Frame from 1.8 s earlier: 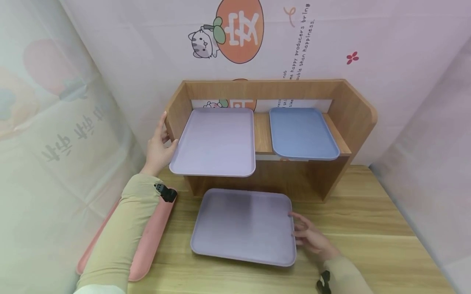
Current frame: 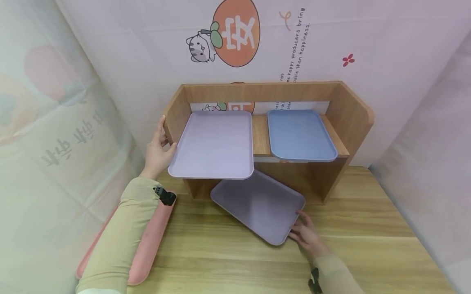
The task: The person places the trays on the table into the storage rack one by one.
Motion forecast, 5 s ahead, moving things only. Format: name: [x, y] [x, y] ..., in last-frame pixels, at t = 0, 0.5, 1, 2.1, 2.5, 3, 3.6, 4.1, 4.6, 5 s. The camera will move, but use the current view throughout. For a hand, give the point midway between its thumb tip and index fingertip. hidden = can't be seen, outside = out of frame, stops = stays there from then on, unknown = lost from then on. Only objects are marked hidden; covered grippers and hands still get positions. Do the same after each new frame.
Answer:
purple plastic tray: [257, 203] [251, 204] [243, 204] [237, 206] [234, 207] [230, 207] [226, 201] [224, 196] stops
right hand: [299, 220] [289, 225] [278, 228] [291, 222] [287, 227] [278, 230] [273, 224] [269, 217] [265, 217] [293, 212]

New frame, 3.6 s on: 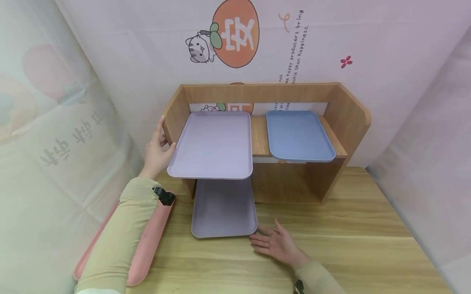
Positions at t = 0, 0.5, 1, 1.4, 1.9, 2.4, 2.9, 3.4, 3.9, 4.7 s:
left hand: [174, 130] [174, 130] [174, 130] [174, 130] [174, 130] [174, 130] [174, 130] [175, 130] [152, 147] [131, 231]
right hand: [271, 224] [267, 218] [263, 217] [291, 212] [350, 182] [371, 140] [361, 130] stops

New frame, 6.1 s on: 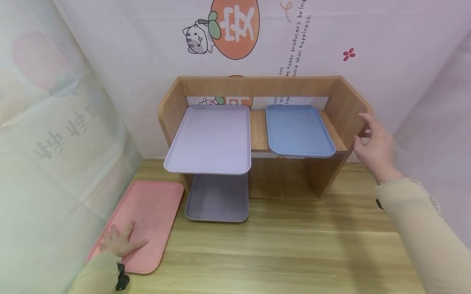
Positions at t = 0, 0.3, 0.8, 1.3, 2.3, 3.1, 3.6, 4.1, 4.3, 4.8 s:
pink plastic tray: [141, 224] [145, 223] [144, 222] [147, 223] [143, 226] [156, 223] [152, 223] [153, 224] [163, 225] [208, 227]
left hand: [144, 230] [149, 229] [146, 230] [137, 232] [114, 235] [126, 230] [118, 232] [117, 237] [133, 241] [187, 228]

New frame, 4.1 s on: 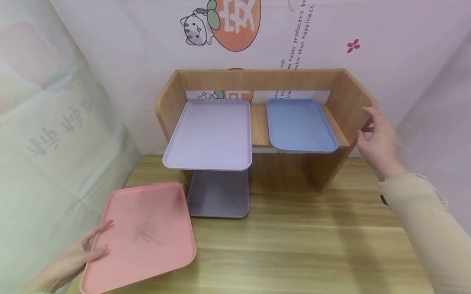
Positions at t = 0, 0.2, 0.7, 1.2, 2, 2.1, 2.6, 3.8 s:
pink plastic tray: [144, 232] [157, 236] [211, 227] [260, 202] [292, 207] [291, 209] [291, 212] hidden
left hand: [115, 235] [132, 239] [186, 225] [235, 201] [273, 209] [274, 210] [274, 217] unknown

